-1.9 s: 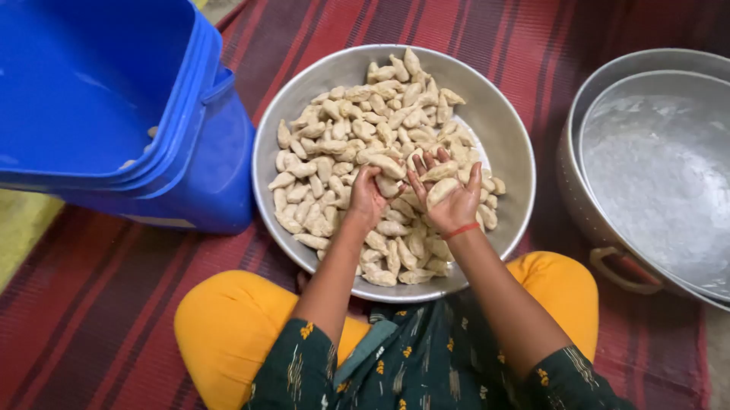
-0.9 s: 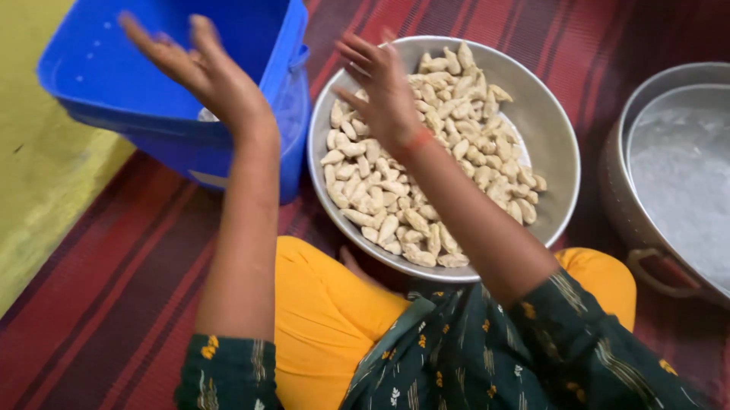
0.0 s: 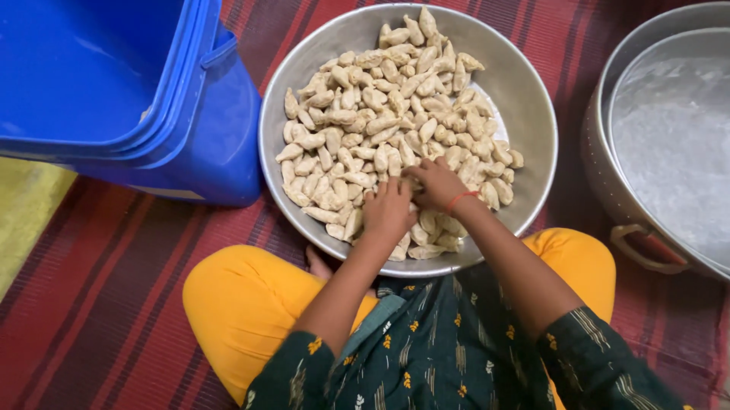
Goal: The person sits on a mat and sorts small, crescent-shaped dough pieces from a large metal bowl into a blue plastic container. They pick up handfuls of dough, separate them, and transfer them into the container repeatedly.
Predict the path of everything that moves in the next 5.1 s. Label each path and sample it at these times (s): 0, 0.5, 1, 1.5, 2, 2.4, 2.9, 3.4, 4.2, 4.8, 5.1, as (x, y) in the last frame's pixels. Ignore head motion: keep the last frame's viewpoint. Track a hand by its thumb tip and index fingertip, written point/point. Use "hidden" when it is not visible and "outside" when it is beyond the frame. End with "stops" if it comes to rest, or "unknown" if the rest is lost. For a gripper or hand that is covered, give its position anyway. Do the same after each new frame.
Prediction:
handful of dough pieces: hidden hidden (356, 186) (366, 162) (130, 41) hidden hidden hidden hidden hidden hidden
handful of dough pieces: hidden hidden hidden hidden hidden hidden hidden hidden (365, 187) (386, 186) (364, 191)
left hand: (414, 217)/(404, 187) (406, 208)/(397, 184) (333, 171)/(356, 153) (318, 154)/(343, 121) (30, 34)/(82, 22) (115, 50)/(103, 32) (386, 218)/(377, 202) (369, 191)/(378, 197) (346, 162)/(358, 156) (354, 167)/(374, 157) (329, 177)/(353, 159)
right hand: (417, 200)/(405, 177) (420, 189)/(404, 179) (454, 151)/(439, 154) (444, 127)/(388, 110) outside outside/(273, 5) (422, 209)/(427, 189) (417, 217)/(414, 208) (479, 148)/(434, 138) (416, 170)/(406, 148) (436, 160)/(412, 144)

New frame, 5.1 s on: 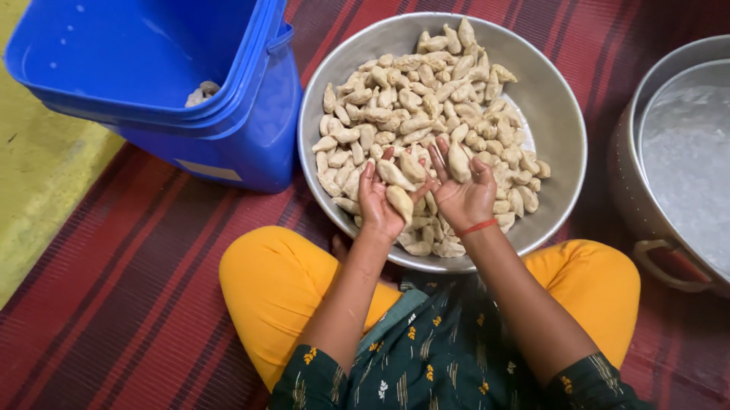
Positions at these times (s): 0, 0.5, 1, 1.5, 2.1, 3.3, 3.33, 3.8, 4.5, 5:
handful of dough pieces: (400, 182) (384, 144) hidden hidden hidden hidden hidden hidden hidden hidden
handful of dough pieces: hidden hidden hidden hidden hidden (387, 160) (388, 162) (380, 120) hidden hidden
left hand: (369, 166)/(392, 151) (356, 117)/(370, 106) outside (397, 186)/(407, 171) (390, 189)/(389, 174) (360, 144)/(383, 121) (361, 145)/(385, 122) (389, 121)/(397, 114) (245, 22)/outside (421, 139)/(423, 119)
right hand: (474, 159)/(452, 142) (476, 147)/(446, 126) (447, 197)/(445, 188) (429, 200)/(414, 188) (396, 164)/(409, 154) (470, 142)/(452, 120) (468, 142)/(450, 121) (397, 109)/(388, 89) (459, 164)/(459, 158) (447, 199)/(438, 179)

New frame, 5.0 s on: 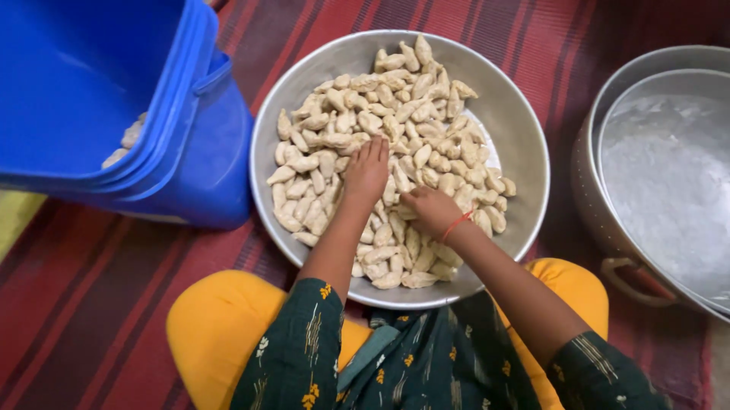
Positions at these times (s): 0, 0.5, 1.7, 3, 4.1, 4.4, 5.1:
handful of dough pieces: hidden hidden (356, 203) (86, 142) hidden hidden hidden
left hand: (382, 160)/(383, 139) (376, 164)/(380, 154) (331, 184)/(355, 170) outside (413, 263)/(460, 268) (406, 243)/(451, 241) (415, 210)/(400, 174)
right hand: (413, 222)/(403, 202) (414, 204)/(410, 187) (469, 175)/(450, 175) (467, 184)/(469, 177) (400, 171)/(420, 144) (392, 192)/(393, 164) (417, 201)/(410, 171)

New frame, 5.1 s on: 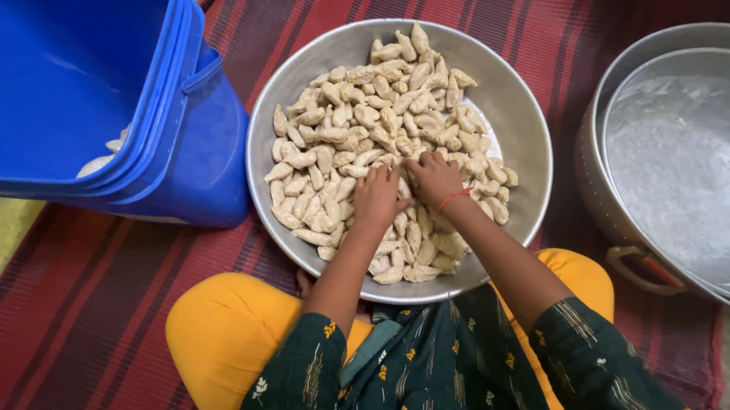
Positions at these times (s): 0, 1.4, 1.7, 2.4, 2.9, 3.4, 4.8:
handful of dough pieces: hidden (356, 188) (369, 180) outside hidden hidden hidden
left hand: (411, 203)/(395, 168) (337, 174)/(356, 157) (352, 172)/(370, 158) outside (357, 140)/(338, 108) (378, 202)/(387, 194) (362, 188)/(358, 165)
right hand: (413, 195)/(405, 165) (453, 171)/(424, 154) (384, 175)/(376, 151) (372, 105)/(358, 93) (384, 266)/(378, 250) (457, 173)/(450, 163) (441, 169)/(414, 156)

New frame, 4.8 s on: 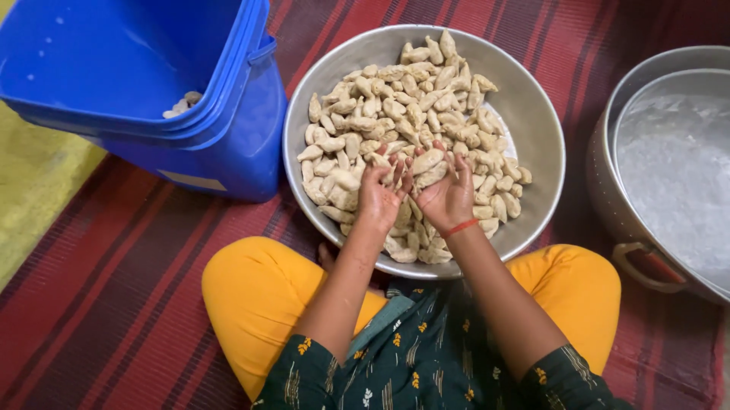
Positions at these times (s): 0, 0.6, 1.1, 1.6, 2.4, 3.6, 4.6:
handful of dough pieces: (428, 169) (431, 182) (428, 173) (399, 164) hidden hidden hidden
handful of dough pieces: hidden hidden hidden hidden hidden (466, 166) (384, 173)
left hand: (385, 169)/(383, 149) (370, 183)/(369, 166) (357, 155)/(368, 151) (365, 152)/(385, 130) (142, 10)/(111, 14) (395, 205)/(396, 188) (362, 156)/(377, 138)
right hand: (460, 154)/(435, 142) (446, 166)/(438, 163) (470, 161)/(434, 150) (470, 140)/(418, 127) (438, 167)/(440, 162) (481, 166)/(462, 144) (429, 169)/(400, 150)

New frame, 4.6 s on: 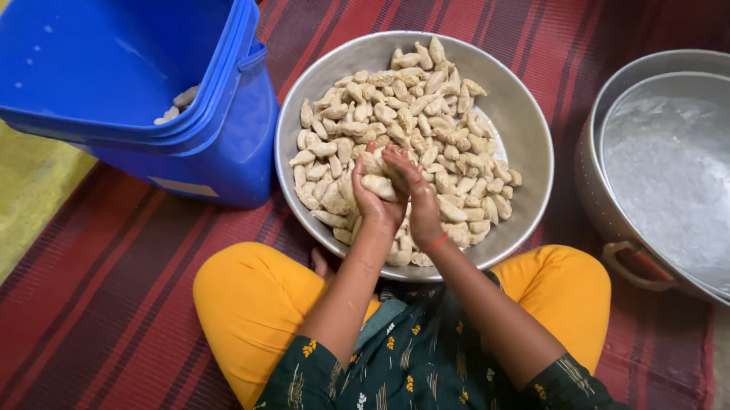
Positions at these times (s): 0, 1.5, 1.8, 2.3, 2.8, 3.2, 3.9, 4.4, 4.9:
left hand: (357, 161)/(372, 144) (399, 221)/(400, 199) (390, 216)/(388, 191) (457, 253)/(480, 232) (456, 270)/(491, 237) (450, 251)/(478, 202) (420, 235)/(427, 201) (410, 202)/(407, 183) (416, 209)/(424, 198)
right hand: (422, 173)/(394, 154) (411, 216)/(409, 188) (440, 181)/(445, 168) (449, 190)/(459, 174) (441, 178)/(451, 164) (461, 176)/(475, 156) (464, 180)/(463, 159) (471, 170)/(473, 159) (447, 193)/(435, 176)

